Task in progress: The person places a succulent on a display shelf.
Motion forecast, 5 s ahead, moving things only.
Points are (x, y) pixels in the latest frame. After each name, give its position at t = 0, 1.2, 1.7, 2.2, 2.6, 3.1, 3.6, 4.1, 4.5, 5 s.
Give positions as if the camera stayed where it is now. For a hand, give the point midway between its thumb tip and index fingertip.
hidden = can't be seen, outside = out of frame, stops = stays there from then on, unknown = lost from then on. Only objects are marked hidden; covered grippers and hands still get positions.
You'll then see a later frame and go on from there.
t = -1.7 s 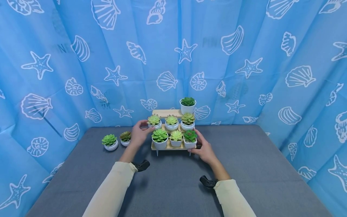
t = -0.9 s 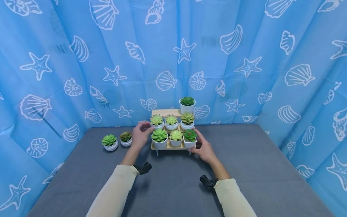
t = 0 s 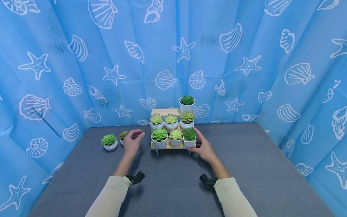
reddish-green succulent in round white pot: (125, 137) (125, 137) (125, 137) (126, 138) (126, 138) (127, 138) (128, 138) (128, 137) (127, 133) (130, 126)
left hand: (146, 132) (129, 143) (126, 143) (127, 140) (129, 140) (129, 140) (129, 140) (130, 138) (130, 134) (133, 128)

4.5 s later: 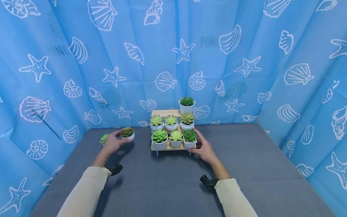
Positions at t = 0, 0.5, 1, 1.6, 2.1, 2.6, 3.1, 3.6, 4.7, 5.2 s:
reddish-green succulent in round white pot: (127, 134) (130, 128) (134, 119) (141, 110) (147, 108) (151, 109) (151, 108) (157, 108) (165, 108) (166, 108)
left hand: (130, 135) (133, 129) (137, 120) (145, 111) (150, 109) (153, 110) (152, 111) (156, 110) (165, 111) (166, 111)

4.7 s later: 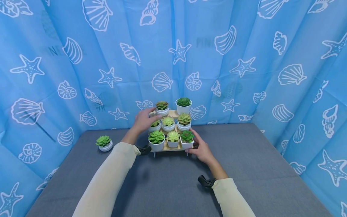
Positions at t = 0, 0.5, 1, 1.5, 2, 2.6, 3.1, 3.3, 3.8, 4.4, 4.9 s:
left hand: (162, 111) (163, 111) (164, 111) (165, 112) (164, 113) (150, 121) (133, 130) (127, 133) (110, 134) (102, 136) (106, 144)

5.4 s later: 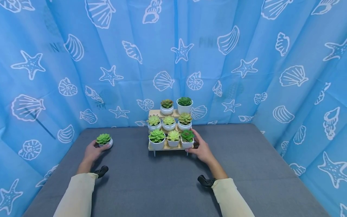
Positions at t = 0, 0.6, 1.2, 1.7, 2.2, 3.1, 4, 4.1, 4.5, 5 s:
bright green succulent in round white pot: (105, 141) (106, 142) (108, 142) (114, 135) (121, 128) (138, 113) (144, 108) (145, 108) (150, 107) (153, 107)
left hand: (107, 143) (108, 144) (110, 143) (117, 135) (124, 127) (141, 114) (147, 110) (148, 109) (149, 110) (151, 110)

